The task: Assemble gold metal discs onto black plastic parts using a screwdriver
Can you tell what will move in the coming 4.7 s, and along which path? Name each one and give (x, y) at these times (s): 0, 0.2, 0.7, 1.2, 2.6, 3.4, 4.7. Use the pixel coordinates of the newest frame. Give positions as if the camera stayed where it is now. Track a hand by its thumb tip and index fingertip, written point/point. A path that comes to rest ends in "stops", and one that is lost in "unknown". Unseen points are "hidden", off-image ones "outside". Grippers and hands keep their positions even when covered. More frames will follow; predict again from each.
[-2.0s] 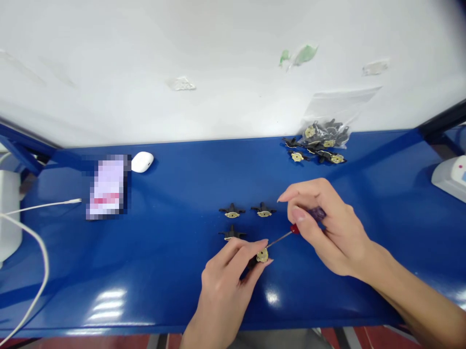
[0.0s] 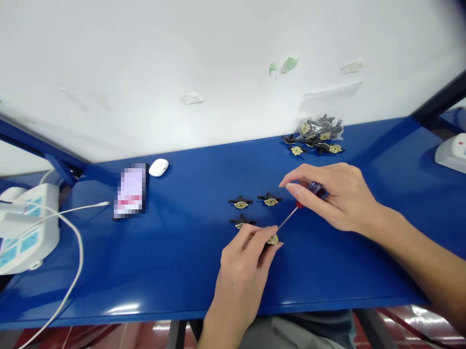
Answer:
black plastic part with gold disc: (272, 240) (272, 239) (271, 241) (271, 238) (265, 233) stops
left hand: (274, 242)/(281, 230) (274, 243)/(282, 231) (273, 242)/(281, 231) (274, 241)/(281, 231) (267, 236)/(271, 223) (262, 238)/(268, 220) (266, 240)/(269, 218)
right hand: (289, 187)/(285, 191) (289, 191)/(287, 194) (289, 197)/(287, 196) (290, 194)/(292, 196) (287, 192)/(275, 180) (290, 191)/(282, 195) (299, 206)/(287, 194)

